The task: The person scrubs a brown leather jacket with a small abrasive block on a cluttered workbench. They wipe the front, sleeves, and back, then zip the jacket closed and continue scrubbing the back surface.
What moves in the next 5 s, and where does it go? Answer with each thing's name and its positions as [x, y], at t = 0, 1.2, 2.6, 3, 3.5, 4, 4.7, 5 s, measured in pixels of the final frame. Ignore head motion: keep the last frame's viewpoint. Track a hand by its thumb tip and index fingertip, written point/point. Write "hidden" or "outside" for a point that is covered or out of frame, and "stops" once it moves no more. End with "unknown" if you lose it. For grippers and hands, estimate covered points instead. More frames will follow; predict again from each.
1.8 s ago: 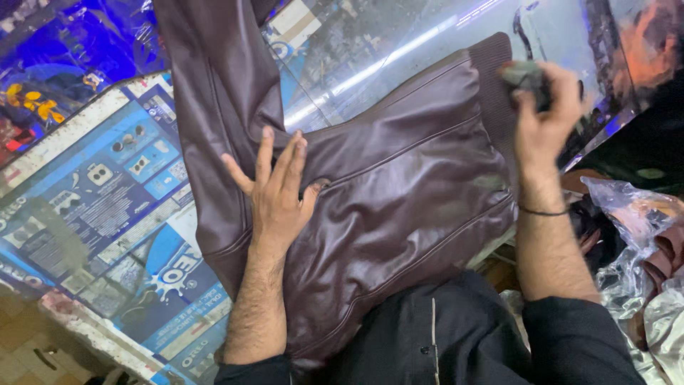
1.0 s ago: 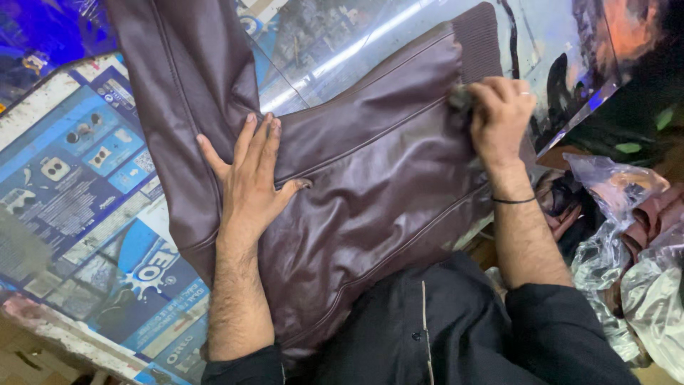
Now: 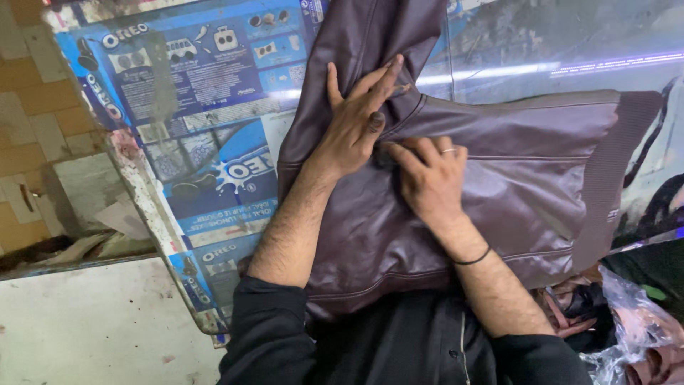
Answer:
small green and orange abrasive block: [386, 155] [547, 137] [590, 117] [562, 80] [528, 133] [560, 112] [565, 145] [556, 138]
left hand: [382, 117]/[397, 60] [399, 105]/[400, 57] [399, 85]/[402, 79] [392, 85]/[396, 78] [393, 82]/[396, 75] [409, 87]/[409, 81] [506, 250]/[520, 214] [488, 243]/[501, 211]
right hand: [414, 160]/[396, 142] [535, 146]/[543, 128] [580, 117]/[571, 106] [548, 99]/[545, 78] [559, 131]/[547, 123] [596, 116]/[586, 107] [588, 140]/[588, 133] [577, 135]/[573, 129]

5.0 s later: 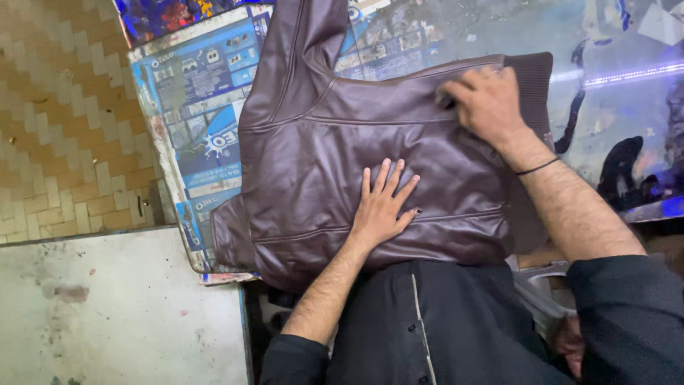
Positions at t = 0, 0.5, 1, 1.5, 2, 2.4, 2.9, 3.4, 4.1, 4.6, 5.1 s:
brown leather jacket: [369, 158] [369, 158] [369, 158] [369, 158] [369, 158] [369, 158] [369, 158] [369, 158] [369, 158] [333, 141] [348, 123]
small green and orange abrasive block: [446, 97] [420, 115] [370, 83] [455, 91] [561, 107] outside outside outside outside outside outside
left hand: [416, 212]/[416, 175] [412, 198]/[406, 169] [437, 190]/[420, 164] [433, 187]/[421, 163] [425, 188]/[413, 163] [447, 181]/[435, 156] [523, 194]/[532, 165] [524, 193]/[534, 165] [523, 51]/[537, 22] [491, 27]/[501, 14] outside
right hand: [468, 92]/[455, 85] [440, 96]/[424, 89] [379, 94]/[363, 81] [463, 92]/[446, 87] [565, 117]/[562, 91] outside outside outside outside outside outside

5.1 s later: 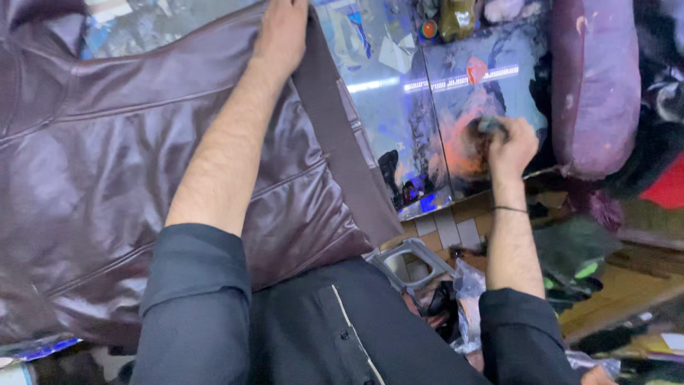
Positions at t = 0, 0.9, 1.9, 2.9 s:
brown leather jacket: [144, 166] [187, 151] [183, 170] [190, 207]
small green and orange abrasive block: [491, 128] [481, 124] [399, 159] [364, 242]
left hand: [290, 21]/outside [20, 237]/outside [44, 190]/[30, 173] outside
right hand: [496, 132]/[496, 123] [472, 132]/[476, 123] [399, 165]/[422, 161] [368, 244]/[363, 232]

